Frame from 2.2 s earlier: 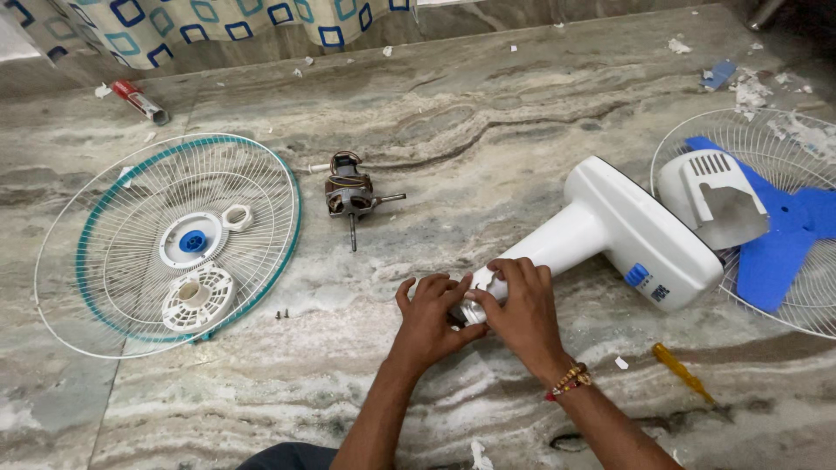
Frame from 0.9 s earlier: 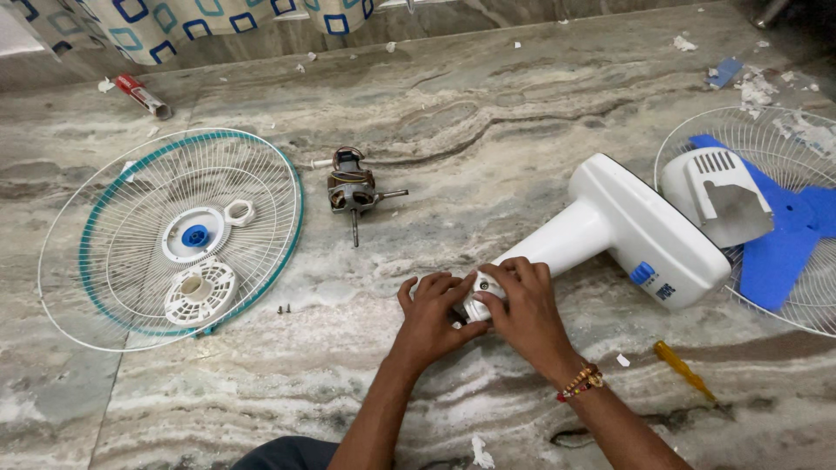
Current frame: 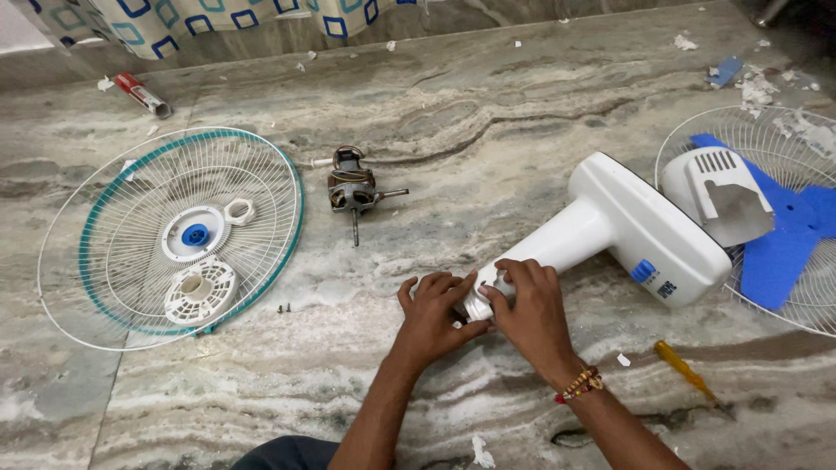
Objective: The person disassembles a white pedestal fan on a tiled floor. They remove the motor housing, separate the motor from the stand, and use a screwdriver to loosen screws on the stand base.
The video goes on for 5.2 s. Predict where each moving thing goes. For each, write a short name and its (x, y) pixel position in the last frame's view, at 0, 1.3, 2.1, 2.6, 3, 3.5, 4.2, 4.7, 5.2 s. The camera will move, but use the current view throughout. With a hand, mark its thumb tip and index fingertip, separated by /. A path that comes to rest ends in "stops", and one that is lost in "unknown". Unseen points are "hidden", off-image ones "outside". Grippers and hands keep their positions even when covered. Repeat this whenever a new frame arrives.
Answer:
right hand: (486, 289)/(498, 267) (496, 286)/(491, 264) (505, 281)/(511, 276) (496, 293)/(486, 262) (494, 285)/(498, 246) (502, 284)/(504, 270) (500, 282)/(503, 256) (503, 287)/(503, 278) (501, 293)/(489, 263)

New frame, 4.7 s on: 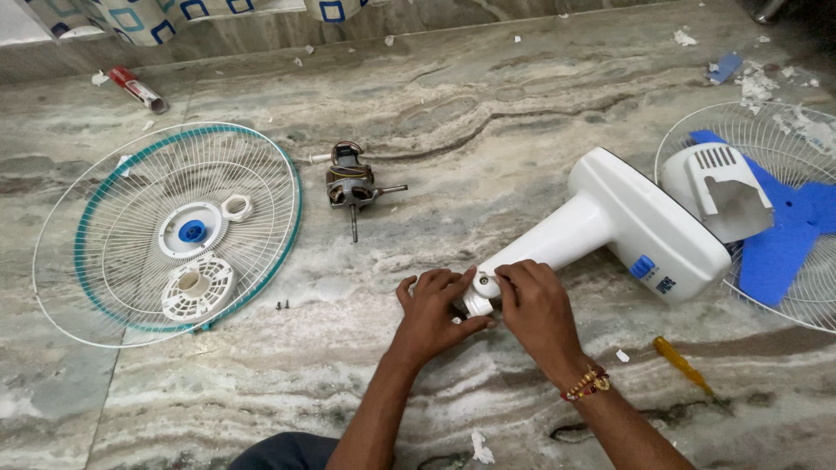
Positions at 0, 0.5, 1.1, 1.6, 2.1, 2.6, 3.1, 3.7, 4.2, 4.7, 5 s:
right hand: (501, 283)/(501, 274) (500, 289)/(487, 259) (507, 280)/(503, 264) (486, 294)/(479, 263) (497, 280)/(500, 259) (508, 275)/(503, 265) (487, 282)/(493, 262) (491, 282)/(496, 276) (484, 285)/(493, 265) (487, 281)/(495, 257) (488, 281)/(502, 266)

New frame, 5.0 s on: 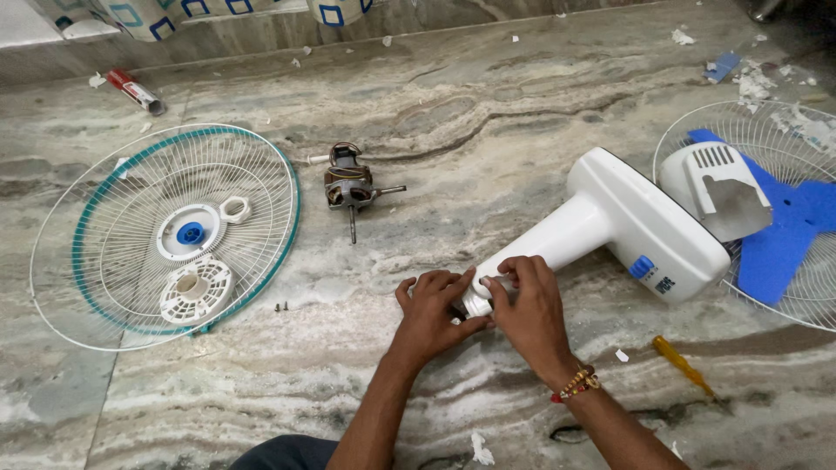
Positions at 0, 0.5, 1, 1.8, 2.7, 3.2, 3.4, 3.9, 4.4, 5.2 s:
white plastic knob with bolt: (495, 279) (482, 285) (497, 268) (490, 268) (499, 257) (474, 269) (471, 273) (393, 283) (350, 311) (342, 312)
left hand: (490, 329)/(472, 271) (480, 325)/(470, 273) (492, 331)/(471, 271) (492, 331)/(472, 270) (490, 305)/(468, 264) (473, 280)/(465, 259) (469, 282)/(463, 261) (388, 283)/(372, 268) (344, 313)/(335, 302) (392, 348)/(348, 318)
right hand: (487, 282)/(501, 267) (477, 292)/(479, 270) (493, 274)/(495, 255) (500, 277)/(499, 266) (506, 265)/(509, 258) (484, 288)/(478, 281) (480, 294)/(474, 284) (505, 297)/(497, 287) (510, 303)/(505, 294) (509, 303)/(503, 295)

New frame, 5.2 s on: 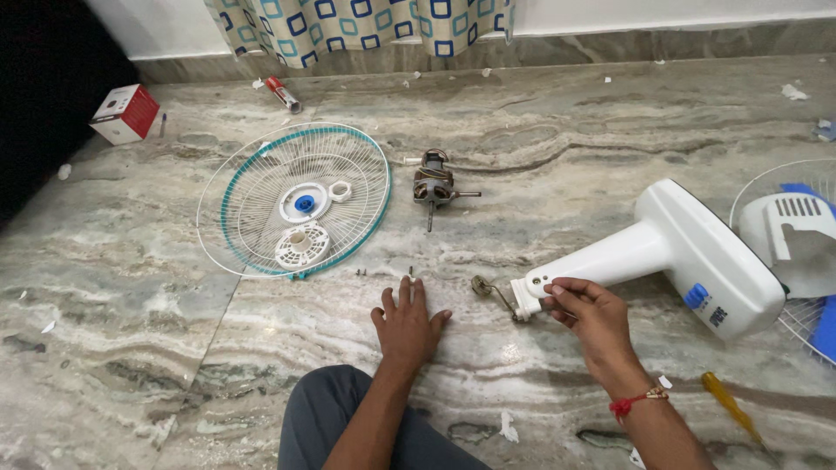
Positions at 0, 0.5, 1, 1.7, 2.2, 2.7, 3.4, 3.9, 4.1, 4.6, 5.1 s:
white plastic knob with bolt: (411, 277) (392, 270) (381, 273) stops
yellow screwdriver: (731, 407) (731, 407) (731, 407) (731, 407) (731, 407) (731, 407) (731, 407) hidden hidden hidden (787, 346)
left hand: (447, 314)/(415, 281) (432, 300)/(397, 274) (423, 297)/(386, 275) (450, 299)/(417, 270) (489, 287)/(469, 255) (492, 262)/(484, 272) (490, 263)/(485, 267) (485, 273)/(489, 268) (487, 278)/(486, 278) (491, 287)/(486, 278) (547, 321)/(528, 263)
right hand: (558, 291)/(553, 284) (555, 292)/(551, 286) (555, 293)/(550, 286) (571, 280)/(567, 273) (591, 273)/(587, 264) (591, 264)/(587, 255) (587, 265)/(580, 264) (634, 302)/(637, 300) (691, 365)/(704, 362) (695, 382)/(709, 366) (736, 336)/(785, 355)

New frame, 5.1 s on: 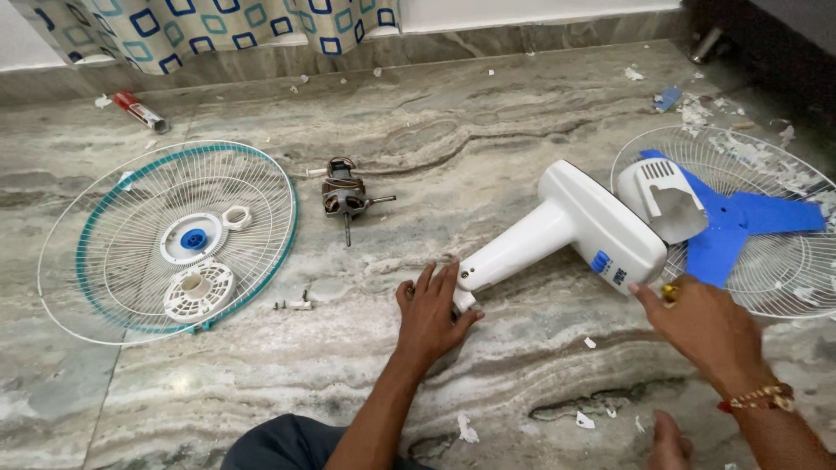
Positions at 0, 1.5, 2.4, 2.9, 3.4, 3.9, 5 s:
white fan stand with base: (571, 223) (529, 200) (532, 198) stops
yellow screwdriver: (670, 291) (564, 294) (548, 246) (528, 238) (517, 263) (506, 275) (503, 270)
left hand: (481, 315)/(453, 263) (487, 330)/(458, 277) (492, 326)/(455, 267) (499, 326)/(462, 272) (499, 324)/(467, 263) (499, 327)/(466, 263) (493, 317)/(468, 251)
right hand: (634, 292)/(671, 299) (550, 298)/(552, 285) (580, 239)/(582, 240) (544, 241)/(542, 235) (524, 261)/(527, 256) (508, 281)/(513, 269) (512, 278)/(515, 264)

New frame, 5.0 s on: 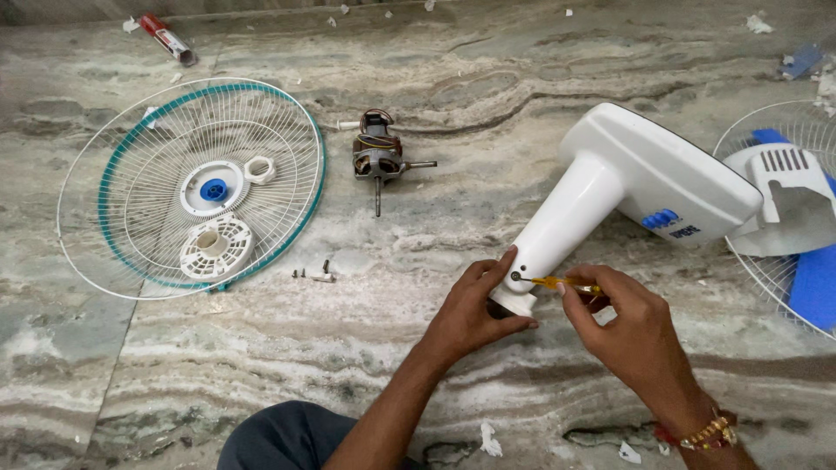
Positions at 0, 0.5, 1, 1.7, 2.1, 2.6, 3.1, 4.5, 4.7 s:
white fan stand with base: (610, 183) (612, 185) (613, 187) (615, 188) (615, 188) (616, 190) (629, 192) (615, 186) (615, 186)
yellow screwdriver: (559, 283) (557, 287) (548, 296) (551, 293) (551, 293) (549, 293) (554, 298) (566, 287) (565, 291)
right hand: (568, 294)/(574, 276) (559, 297)/(566, 281) (563, 311)/(545, 288) (555, 296)/(552, 268) (561, 301)/(566, 281) (565, 300)/(552, 283) (572, 309)/(567, 294) (560, 291)/(577, 285) (550, 301)/(572, 294)

